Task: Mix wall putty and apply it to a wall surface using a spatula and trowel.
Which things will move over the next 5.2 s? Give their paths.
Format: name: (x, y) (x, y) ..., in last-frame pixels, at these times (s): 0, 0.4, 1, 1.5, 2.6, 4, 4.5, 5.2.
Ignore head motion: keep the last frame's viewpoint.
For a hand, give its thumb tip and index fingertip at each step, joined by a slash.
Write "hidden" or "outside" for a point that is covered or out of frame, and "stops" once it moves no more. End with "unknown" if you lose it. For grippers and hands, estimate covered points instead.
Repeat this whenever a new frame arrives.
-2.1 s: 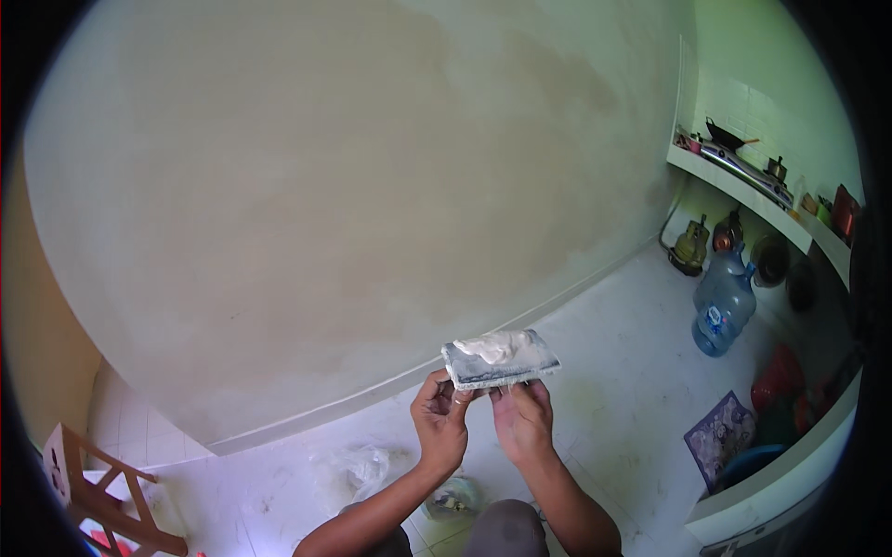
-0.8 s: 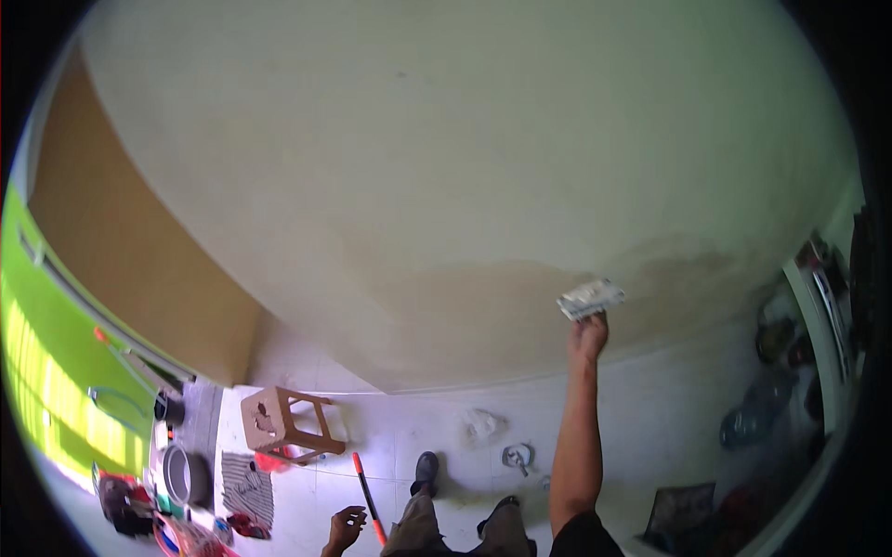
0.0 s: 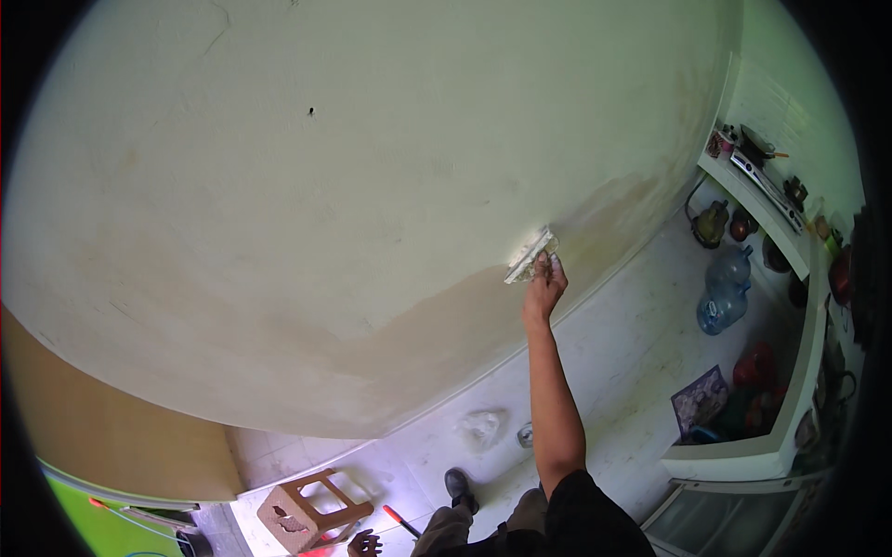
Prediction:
rectangular putty-covered trowel: (531, 256) (513, 263) (328, 347) (536, 251) (477, 303) (582, 239) (524, 265) (588, 233)
left hand: (369, 540)/(367, 529) (369, 543)/(366, 532) (351, 532)/(348, 522) (355, 522)/(352, 512) (347, 518)/(344, 507) (367, 533)/(363, 518) (365, 536)/(361, 521) (360, 536)/(358, 525)
right hand: (540, 251)/(536, 246) (521, 262)/(521, 256) (338, 354)/(344, 343) (546, 248)/(543, 241) (487, 310)/(482, 307) (586, 235)/(587, 231) (532, 268)/(533, 261) (592, 232)/(592, 223)

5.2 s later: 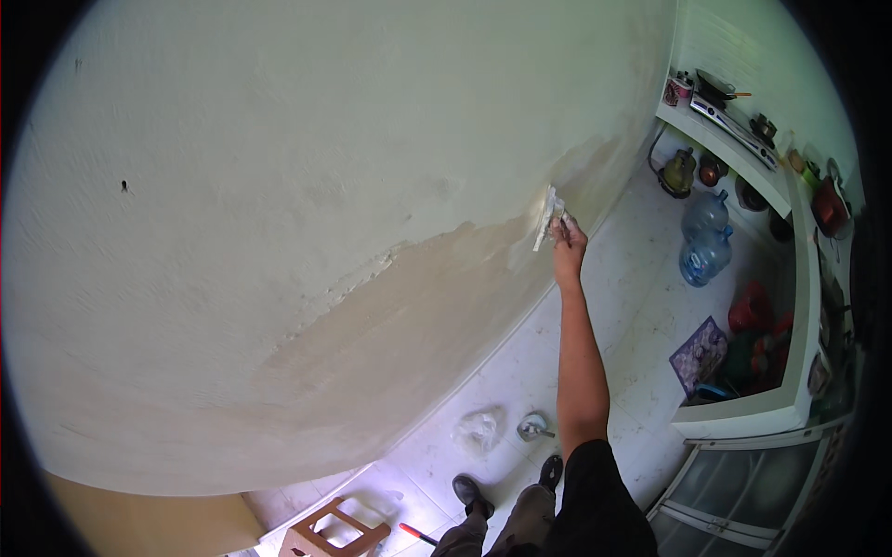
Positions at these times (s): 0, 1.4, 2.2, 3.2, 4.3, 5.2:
rectangular putty-covered trowel: (549, 217) (277, 412) (497, 237) (240, 423) (345, 410) (338, 369)
left hand: outside/(374, 551) outside/(366, 555) outside/(365, 549) (299, 518)/(291, 511) unknown
right hand: (553, 215)/(553, 205) (301, 424)/(297, 410) (492, 233)/(492, 223) (268, 432)/(262, 417) (349, 412)/(355, 399) (342, 378)/(353, 366)

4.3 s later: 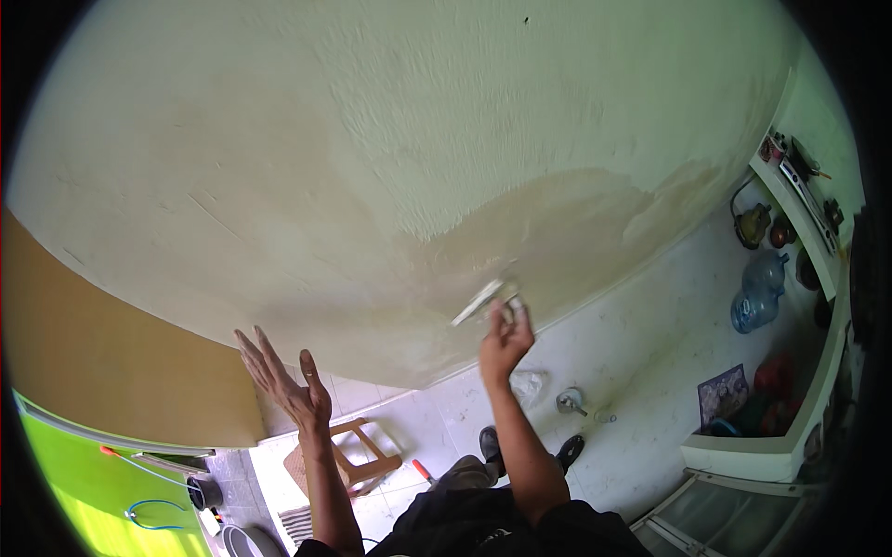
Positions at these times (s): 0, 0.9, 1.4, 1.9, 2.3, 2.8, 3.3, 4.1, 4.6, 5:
rectangular putty-covered trowel: (485, 299) (491, 261) (573, 233) (504, 219) (372, 297) (481, 268) (514, 279) (563, 260) (551, 266) (616, 214)
right hand: (491, 301)/(496, 292) (494, 269)/(504, 263) (574, 241)/(580, 235) (512, 229)/(523, 218) (392, 310)/(399, 294) (485, 288)/(492, 275) (518, 279)/(522, 276) (567, 273)/(574, 258) (564, 274)/(567, 257) (617, 217)/(623, 210)

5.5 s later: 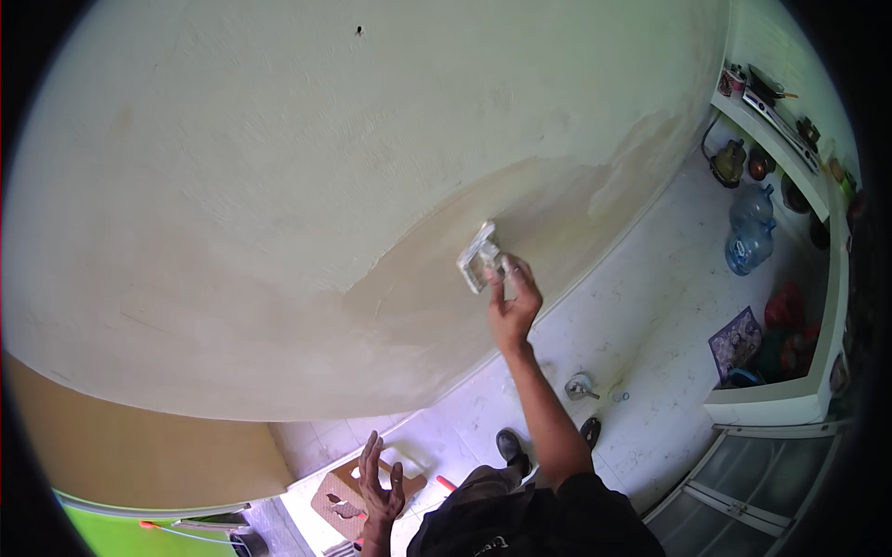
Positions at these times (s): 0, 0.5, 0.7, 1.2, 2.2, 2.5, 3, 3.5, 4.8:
rectangular putty-covered trowel: (479, 256) (380, 354) (508, 260) (535, 200) (468, 253) (500, 190) (327, 367) (529, 329) (635, 304)
left hand: (398, 460)/(379, 436) (390, 463)/(371, 439) (387, 466)/(367, 443) (387, 466)/(367, 443) (372, 473)/(349, 451) (372, 472)/(350, 451) (373, 476)/(348, 456) (417, 462)/(399, 440) (577, 477)/(573, 453)
right hand: (491, 266)/(501, 253) (399, 356)/(402, 342) (514, 268)/(516, 262) (540, 202)/(545, 193) (475, 262)/(483, 251) (505, 193)/(512, 181) (347, 370)/(342, 350) (542, 331)/(525, 317) (646, 315)/(638, 292)

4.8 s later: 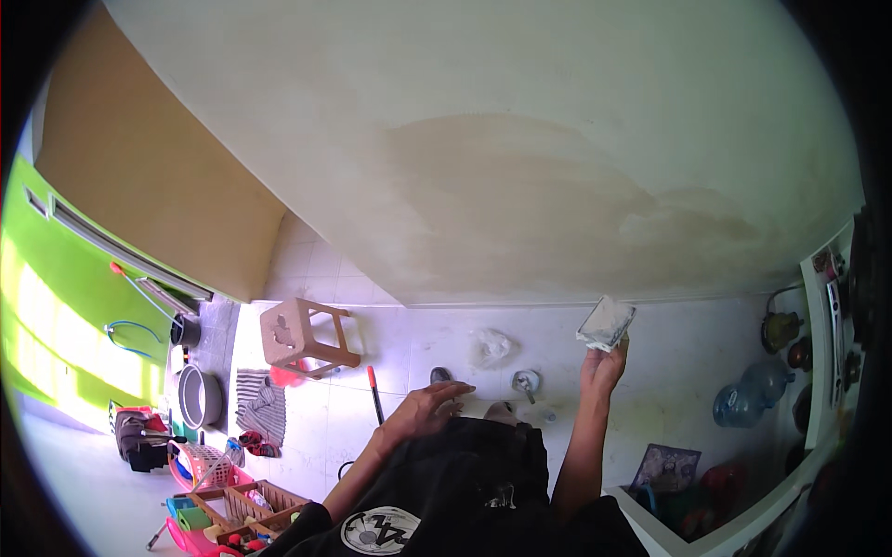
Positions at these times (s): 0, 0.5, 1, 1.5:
rectangular putty-covered trowel: (605, 323) (593, 321) (596, 300) (589, 299)
left hand: (456, 406)/(468, 383) (449, 396)/(459, 377) (444, 394)/(454, 373) (427, 386)/(437, 364)
right hand: (606, 337)/(615, 317) (597, 344)/(597, 318) (590, 317)/(588, 302) (601, 313)/(600, 282)

